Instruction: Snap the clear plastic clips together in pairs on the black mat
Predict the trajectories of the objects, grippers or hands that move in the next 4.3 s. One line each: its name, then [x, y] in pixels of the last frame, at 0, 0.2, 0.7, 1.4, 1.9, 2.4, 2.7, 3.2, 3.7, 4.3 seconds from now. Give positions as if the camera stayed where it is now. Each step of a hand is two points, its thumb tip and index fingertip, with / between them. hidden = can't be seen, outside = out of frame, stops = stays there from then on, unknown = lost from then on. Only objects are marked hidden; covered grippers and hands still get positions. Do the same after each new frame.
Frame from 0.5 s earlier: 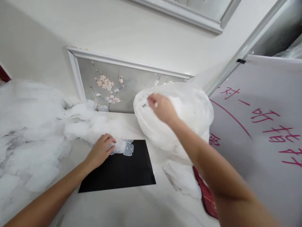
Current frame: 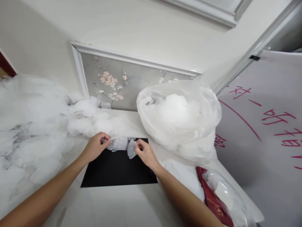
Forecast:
clear plastic clip: [111, 143] [108, 148] [116, 156] [117, 157] [115, 164] [115, 164] [115, 164] [116, 165] hidden hidden
clear plastic clip: [132, 149] [132, 152] [132, 157] [133, 158] [134, 163] [134, 163] [134, 163] [133, 165] [138, 142] hidden
left hand: [111, 139]/[109, 142] [111, 138]/[107, 143] [114, 153]/[116, 147] [114, 145]/[121, 149] [108, 142]/[116, 149] [112, 150]/[112, 151] [111, 152]/[112, 152] [115, 164]/[115, 155] [120, 150]/[121, 146] [108, 142]/[105, 147]
right hand: [134, 146]/[136, 148] [135, 147]/[137, 146] [140, 143]/[132, 148] [139, 144]/[132, 150] [143, 142]/[138, 151] [135, 157]/[134, 153] [139, 152]/[136, 151] [134, 165]/[137, 160] [146, 138]/[148, 137] [124, 151]/[121, 146]

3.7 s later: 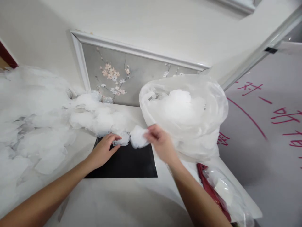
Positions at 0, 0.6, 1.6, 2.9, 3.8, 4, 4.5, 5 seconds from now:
clear plastic clip: hidden [106, 146] [112, 148] [116, 152] [120, 166] stops
clear plastic clip: hidden [121, 138] [128, 154] [126, 155] [131, 162] stops
clear plastic clip: hidden hidden hidden hidden [115, 137] [111, 146] [114, 148] [116, 143]
clear plastic clip: hidden hidden hidden hidden [132, 141] [134, 144] [132, 147] [132, 147]
left hand: [121, 144]/[121, 140] [108, 136]/[105, 141] [104, 135]/[117, 137] [108, 135]/[124, 140] [113, 141]/[112, 142] [112, 138]/[108, 141] [107, 135]/[115, 138] [113, 147]/[105, 150]
right hand: [146, 133]/[149, 132] [124, 145]/[121, 141] [139, 138]/[126, 145] [125, 152]/[129, 153] [135, 136]/[138, 139] [138, 140]/[139, 140] [140, 137]/[134, 142] [137, 144]/[137, 142]

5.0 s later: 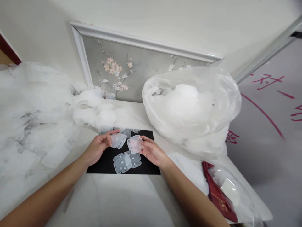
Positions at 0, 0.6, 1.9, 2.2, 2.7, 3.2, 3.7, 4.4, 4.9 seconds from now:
clear plastic clip: [118, 140] [116, 143] [118, 165] [118, 165] [118, 165] [118, 165] [118, 165] hidden hidden
clear plastic clip: [135, 144] [135, 145] [133, 163] [133, 163] [133, 163] [133, 163] [133, 163] hidden hidden
clear plastic clip: [126, 133] [126, 133] [122, 133] [117, 144] [120, 146] [120, 145] [121, 144] [119, 165] hidden
clear plastic clip: hidden hidden hidden [138, 144] [136, 147] [136, 147] [137, 147] [136, 162] hidden
left hand: [116, 144]/[107, 147] [107, 129]/[118, 130] [117, 130]/[115, 131] [114, 136]/[114, 139] [108, 133]/[120, 134] [107, 131]/[120, 133] [105, 132]/[120, 133] [106, 134]/[118, 153] [118, 132]/[119, 129]

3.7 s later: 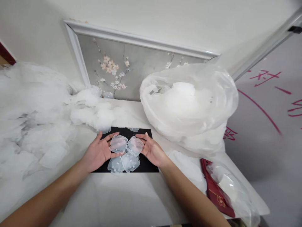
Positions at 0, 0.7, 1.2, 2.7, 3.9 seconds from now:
clear plastic clip: [118, 144] [116, 164] hidden hidden hidden
clear plastic clip: [134, 146] [134, 161] hidden hidden hidden
clear plastic clip: hidden hidden hidden [119, 141] [116, 158]
clear plastic clip: [134, 129] [134, 129] [133, 127] [134, 144] [132, 155]
left hand: [103, 132]/[118, 132] [103, 134]/[115, 152] [115, 131]/[117, 129] [105, 131]/[116, 129] [117, 153]/[120, 141]
right hand: [145, 133]/[136, 136] [144, 140]/[135, 144] [134, 130]/[132, 130] [145, 132]/[133, 137] [131, 154]/[132, 141]

